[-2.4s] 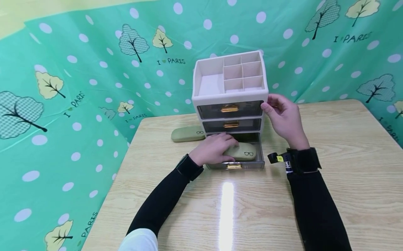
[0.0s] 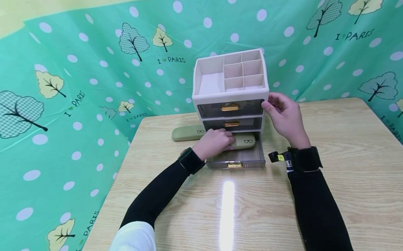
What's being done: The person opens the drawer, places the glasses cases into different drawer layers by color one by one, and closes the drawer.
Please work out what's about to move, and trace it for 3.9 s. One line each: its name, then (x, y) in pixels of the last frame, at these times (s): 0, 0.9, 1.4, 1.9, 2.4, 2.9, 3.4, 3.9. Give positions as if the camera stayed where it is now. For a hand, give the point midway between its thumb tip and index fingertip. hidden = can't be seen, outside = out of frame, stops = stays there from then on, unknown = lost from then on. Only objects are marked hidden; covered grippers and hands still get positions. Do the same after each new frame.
left hand: (231, 147) (231, 144) (230, 145) (223, 143) (210, 138) (193, 133) stops

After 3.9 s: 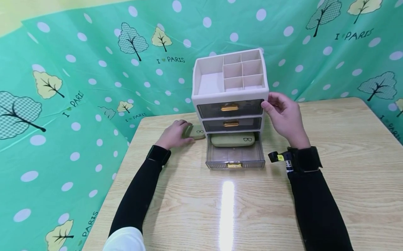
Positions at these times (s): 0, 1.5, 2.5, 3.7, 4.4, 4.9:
olive green glasses case: (189, 132) (187, 135) (182, 136) (203, 143) (224, 145) (232, 145)
left hand: (190, 133) (187, 135) (182, 137) (202, 144) (222, 147) (230, 148)

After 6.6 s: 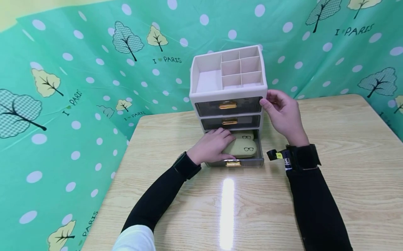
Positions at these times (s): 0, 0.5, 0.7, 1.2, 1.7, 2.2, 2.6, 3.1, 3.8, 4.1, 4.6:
left hand: (234, 149) (232, 152) (232, 154) (232, 153) (234, 154) (238, 165) (240, 165) (238, 166) (238, 166) (237, 164) (236, 160)

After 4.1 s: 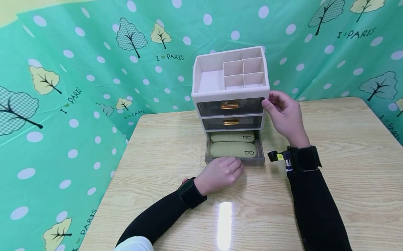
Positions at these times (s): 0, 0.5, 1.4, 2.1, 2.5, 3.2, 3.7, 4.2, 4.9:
translucent gray drawer with gold handle: (235, 157) (233, 154) (233, 150) (233, 146) (234, 144) (233, 140) (233, 138) stops
left hand: (239, 165) (237, 160) (237, 156) (237, 151) (237, 150) (237, 145) (236, 141) stops

